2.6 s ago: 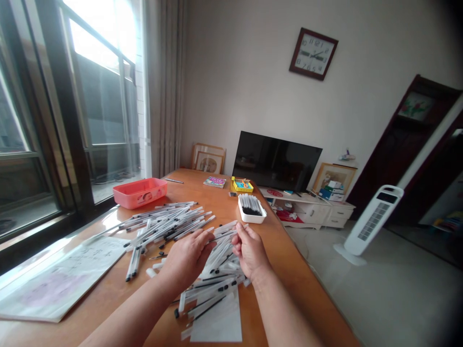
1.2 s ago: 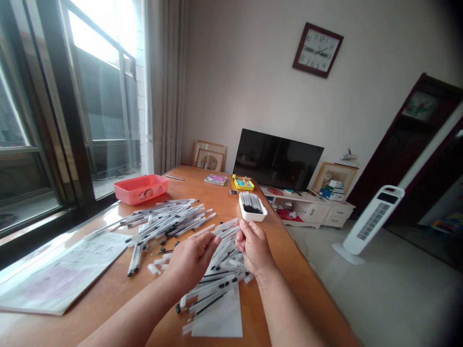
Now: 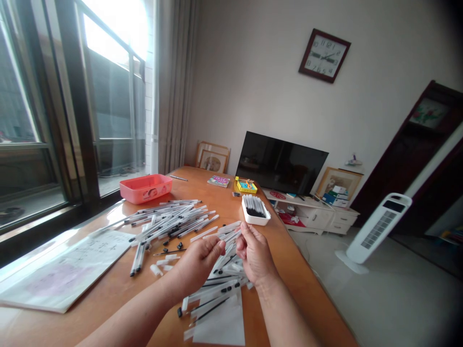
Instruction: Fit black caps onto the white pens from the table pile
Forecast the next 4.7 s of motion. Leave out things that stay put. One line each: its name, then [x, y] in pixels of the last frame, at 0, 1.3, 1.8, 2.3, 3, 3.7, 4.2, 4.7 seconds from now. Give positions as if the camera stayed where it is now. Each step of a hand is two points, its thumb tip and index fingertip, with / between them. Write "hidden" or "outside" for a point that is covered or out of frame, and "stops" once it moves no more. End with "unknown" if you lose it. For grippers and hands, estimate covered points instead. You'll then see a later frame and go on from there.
left hand: [228, 243]/[223, 257] [228, 241]/[223, 255] [219, 237]/[220, 253] [216, 233]/[217, 250] [215, 232]/[213, 249] [214, 233]/[210, 248] [212, 230]/[208, 248] [216, 233]/[210, 247]
right hand: [244, 222]/[241, 236] [249, 222]/[240, 233] [262, 219]/[254, 227] [231, 232]/[225, 238] [242, 223]/[238, 229] [247, 222]/[242, 227] stops

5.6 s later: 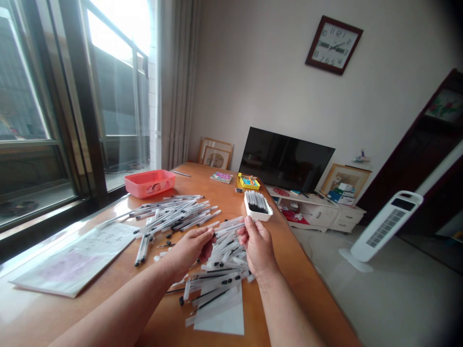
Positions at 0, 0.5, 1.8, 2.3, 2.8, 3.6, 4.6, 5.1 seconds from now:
white pen: [229, 228] [228, 229] [239, 231] [238, 230] hidden hidden hidden hidden
left hand: [217, 227]/[213, 243] [216, 227]/[215, 245] [205, 232]/[208, 224] [206, 230]/[206, 229] [198, 228]/[195, 234] [185, 229]/[187, 231] [227, 238]/[221, 247] [221, 228]/[220, 245]
right hand: [249, 216]/[242, 223] [250, 217]/[242, 224] [256, 219]/[252, 226] [242, 233]/[239, 238] [235, 237]/[232, 238] [224, 243]/[223, 237] [246, 218]/[240, 230] [243, 220]/[241, 229]

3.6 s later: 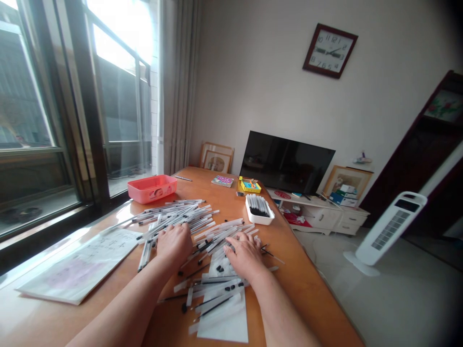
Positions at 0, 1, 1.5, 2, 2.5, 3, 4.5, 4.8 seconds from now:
left hand: [187, 234]/[189, 236] [229, 243]/[223, 253] [223, 233]/[223, 250] [216, 229]/[220, 248] [218, 231]/[214, 248] [219, 232]/[216, 248] [219, 232]/[216, 247] [217, 231]/[215, 251]
right hand: [226, 248]/[225, 242] [248, 223]/[243, 234] [245, 225]/[243, 234] [251, 221]/[248, 231] [252, 220]/[246, 226] stops

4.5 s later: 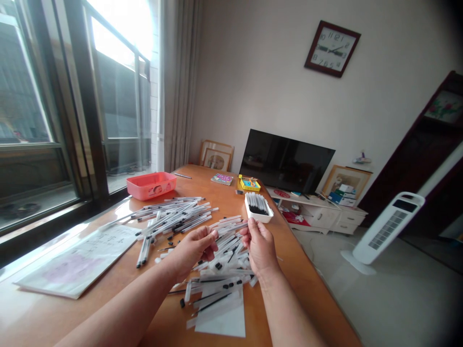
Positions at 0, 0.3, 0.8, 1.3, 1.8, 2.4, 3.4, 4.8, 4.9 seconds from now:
white pen: [231, 230] [230, 229] [233, 229] [238, 233] [236, 233] [233, 233] [241, 232] [230, 232] [229, 233]
left hand: [218, 229]/[214, 243] [216, 227]/[213, 247] [214, 227]/[210, 243] [206, 233]/[205, 236] [208, 235]/[207, 232] [225, 242]/[218, 248] [183, 231]/[186, 229] [218, 240]/[217, 236] [221, 240]/[218, 238]
right hand: [251, 217]/[245, 224] [250, 218]/[243, 225] [255, 217]/[249, 225] [258, 217]/[254, 225] [257, 217]/[253, 225] [252, 217]/[247, 228] [262, 220]/[258, 225] [247, 219]/[243, 226] [246, 219]/[241, 226]

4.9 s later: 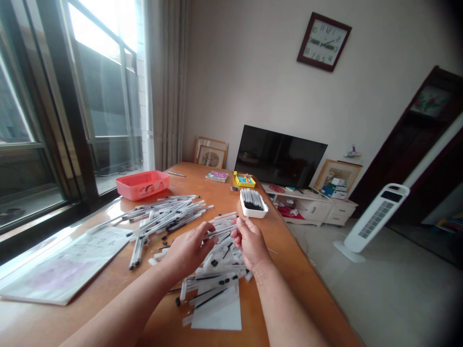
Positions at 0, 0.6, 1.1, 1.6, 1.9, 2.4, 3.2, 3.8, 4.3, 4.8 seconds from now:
white pen: [223, 230] [230, 232] [223, 226] [223, 229] [226, 227] [225, 226] [225, 226] [224, 226] [241, 224] [249, 218]
left hand: [215, 238]/[213, 235] [224, 239]/[215, 252] [215, 230]/[214, 249] [209, 225]/[212, 245] [215, 230]/[209, 244] [210, 226]/[209, 244] [209, 226]/[209, 242] [208, 225]/[210, 243] [209, 231]/[202, 239] [202, 238]/[199, 239]
right hand: [239, 216]/[235, 223] [244, 214]/[238, 227] [241, 217]/[236, 223] [240, 216]/[237, 224] [243, 214]/[242, 223] [244, 214]/[239, 220] [245, 214]/[238, 219] [245, 214]/[239, 219] [262, 211]/[256, 219] [272, 212]/[266, 217]

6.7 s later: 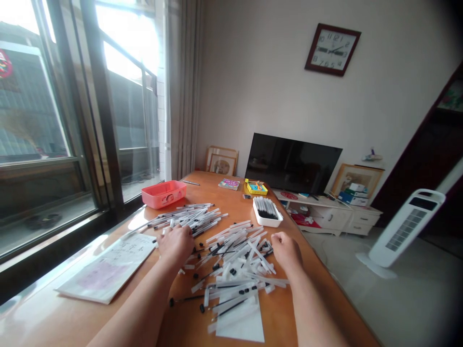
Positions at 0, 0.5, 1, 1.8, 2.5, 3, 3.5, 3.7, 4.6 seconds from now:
white pen: hidden hidden [259, 244] [261, 241] [242, 236] [244, 235] [230, 225] [232, 227] [238, 232]
thin black ink refill: hidden hidden hidden hidden hidden hidden [242, 240] [233, 249] hidden
left hand: [189, 236]/[192, 238] [192, 237]/[194, 241] [200, 233]/[201, 237] [206, 233]/[206, 238] [223, 240]/[224, 242] [233, 239]/[228, 249] [220, 228]/[219, 244] [223, 230]/[223, 247] [229, 235]/[224, 250]
right hand: [275, 236]/[272, 241] [275, 256]/[276, 257] [263, 243]/[261, 249] [266, 236]/[262, 239] [261, 225]/[255, 238] [265, 224]/[259, 234] [263, 226]/[262, 236] [254, 230]/[249, 239] [258, 225]/[255, 235]

